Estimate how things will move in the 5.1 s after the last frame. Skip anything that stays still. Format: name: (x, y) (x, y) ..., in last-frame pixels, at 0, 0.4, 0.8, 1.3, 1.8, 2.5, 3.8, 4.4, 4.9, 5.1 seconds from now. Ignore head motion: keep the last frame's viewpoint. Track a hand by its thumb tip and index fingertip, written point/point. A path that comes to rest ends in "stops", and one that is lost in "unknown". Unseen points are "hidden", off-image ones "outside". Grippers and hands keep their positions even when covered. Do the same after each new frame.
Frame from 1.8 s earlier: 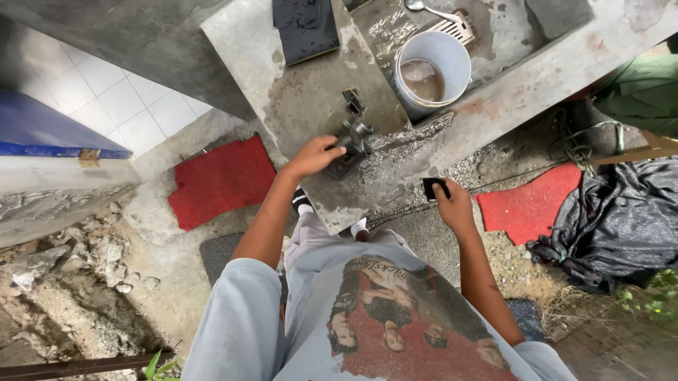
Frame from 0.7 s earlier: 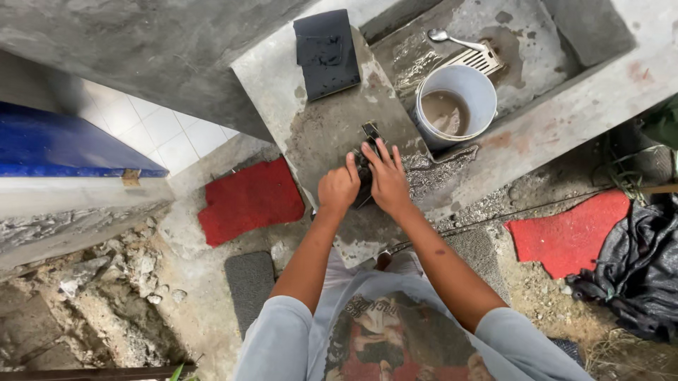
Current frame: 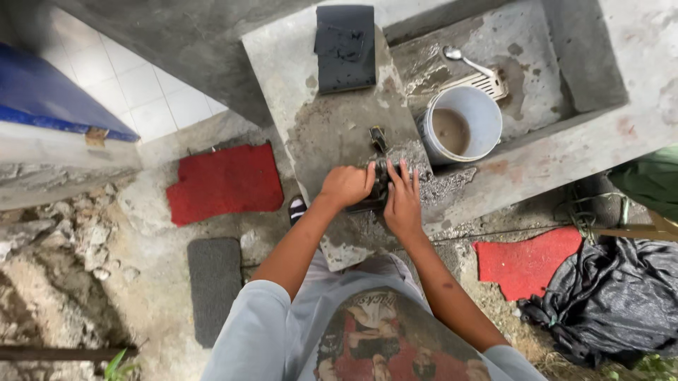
dark metal machine part: (373, 188) (381, 189) (384, 187) (387, 190) (383, 186) (381, 191) (380, 183) (385, 185) (381, 182) (377, 182)
small black and yellow sanding block: (394, 174) (398, 179) (397, 176) (402, 182) (396, 181) (402, 198) (397, 180) (406, 179) (399, 177) (390, 176)
left hand: (372, 164)/(359, 186) (381, 180)/(375, 172) (386, 188)/(380, 176) (389, 187)/(382, 174) (386, 186)/(380, 174) (382, 188)/(376, 175) (385, 185)/(379, 173) (387, 187)/(381, 174) (383, 182)/(377, 169) (380, 184)/(374, 171)
right hand: (389, 182)/(387, 161) (391, 198)/(393, 172) (400, 197)/(393, 167) (411, 198)/(400, 170) (410, 205)/(395, 169) (394, 223)/(393, 190) (393, 207)/(398, 175) (402, 204)/(398, 171) (401, 199)/(394, 169) (399, 188)/(386, 162)

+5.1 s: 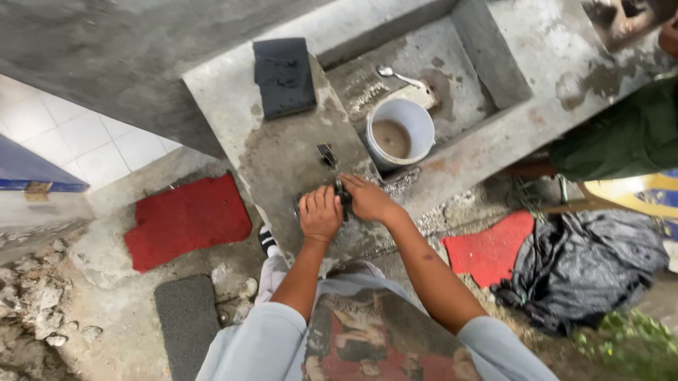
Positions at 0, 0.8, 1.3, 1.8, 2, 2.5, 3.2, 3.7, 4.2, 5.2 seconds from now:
dark metal machine part: (334, 196) (341, 190) (336, 194) (326, 185) (331, 186) (326, 186) (328, 186) (332, 184) (335, 182) (323, 184)
small black and yellow sanding block: (345, 188) (380, 187) (346, 187) (337, 175) (344, 184) (345, 183) (341, 181) (341, 175) (369, 187) (349, 220)
left hand: (336, 197)/(329, 186) (335, 193)/(328, 182) (337, 196)/(329, 185) (332, 182)/(322, 175) (337, 185)/(331, 176) (332, 183)/(323, 177) (327, 181)/(321, 176) (332, 176)/(324, 172) (339, 183)/(331, 167) (341, 222)/(340, 230)
right hand: (356, 198)/(340, 176) (380, 188)/(374, 184) (352, 199)/(346, 178) (342, 187)/(337, 166) (345, 193)/(344, 171) (352, 200)/(341, 176) (351, 190)/(343, 170) (340, 179)/(339, 159) (377, 188)/(371, 184) (355, 223)/(348, 217)

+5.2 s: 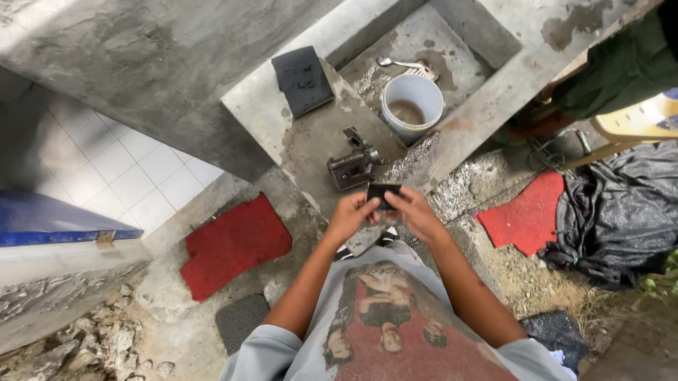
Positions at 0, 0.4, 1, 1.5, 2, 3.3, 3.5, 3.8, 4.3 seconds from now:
dark metal machine part: (353, 169) (353, 169) (351, 154) (344, 155) (349, 175) (350, 173) (345, 169) (330, 162) (349, 180)
small black and yellow sanding block: (383, 196) (419, 203) (477, 315) (468, 324) (467, 296) (466, 291) (467, 291) (475, 291) (480, 255)
left hand: (376, 200)/(377, 208) (364, 196)/(353, 177) (350, 180)/(332, 130) (336, 173)/(323, 140) (339, 194)/(332, 159) (344, 188)/(338, 162) (333, 182)/(332, 166) (316, 169)/(317, 158) (346, 198)/(334, 170)
right hand: (390, 195)/(382, 194) (419, 199)/(417, 195) (477, 302)/(475, 303) (467, 311)/(467, 314) (464, 283)/(463, 284) (460, 278)/(457, 281) (459, 282)/(459, 285) (467, 283)/(468, 287) (471, 244)/(471, 245)

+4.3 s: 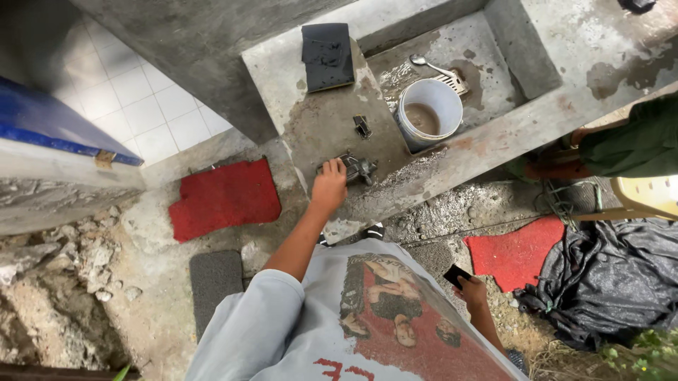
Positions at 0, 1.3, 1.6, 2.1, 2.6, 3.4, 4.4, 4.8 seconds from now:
dark metal machine part: (351, 168) (348, 166) (337, 153) (346, 164) (351, 165) (366, 166) stops
small black and yellow sanding block: (458, 277) (456, 262) (456, 275) (449, 233) (382, 176) (376, 176) (384, 179) (373, 175)
left hand: (344, 184)/(340, 154) (333, 168)/(333, 153) (323, 156)/(326, 146) (330, 169)/(334, 155) (337, 168)/(336, 162) (354, 172)/(352, 164) stops
right hand: (453, 265)/(452, 265) (450, 253)/(452, 254) (451, 266)/(453, 267) (443, 227)/(448, 225) (374, 175)/(381, 167) (368, 173)/(377, 174) (375, 176)/(386, 179) (363, 172)/(375, 174)

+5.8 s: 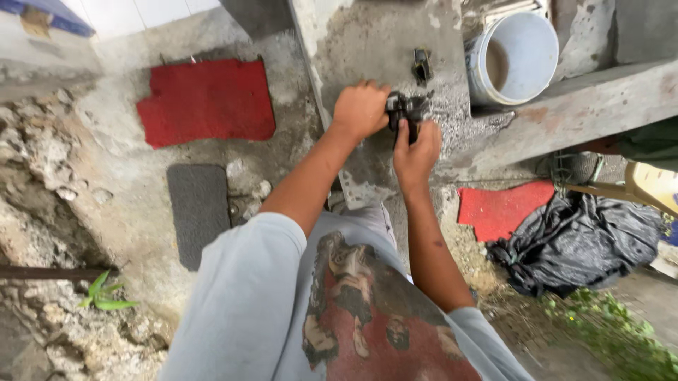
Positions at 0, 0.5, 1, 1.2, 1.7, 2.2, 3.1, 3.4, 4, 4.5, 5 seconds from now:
dark metal machine part: (399, 108) (400, 104) (399, 103) (397, 102) (387, 100) (382, 100) (383, 92) stops
small black and yellow sanding block: (413, 129) (413, 120) (414, 118) (413, 120) (404, 113) (403, 110) (398, 103) (404, 103) (402, 101) (403, 108) (401, 97)
left hand: (381, 111)/(383, 94) (381, 112)/(381, 97) (382, 111)/(381, 96) (379, 110)/(379, 94) (370, 109)/(369, 95) (366, 113)/(363, 94) (367, 105)/(365, 88) stops
right hand: (403, 117)/(414, 127) (403, 116)/(414, 125) (402, 114)/(416, 121) (399, 115)/(411, 120) (393, 108)/(407, 115) (388, 110)/(398, 106) (392, 103)/(405, 108) (394, 103)/(408, 107) (394, 100)/(408, 103) stops

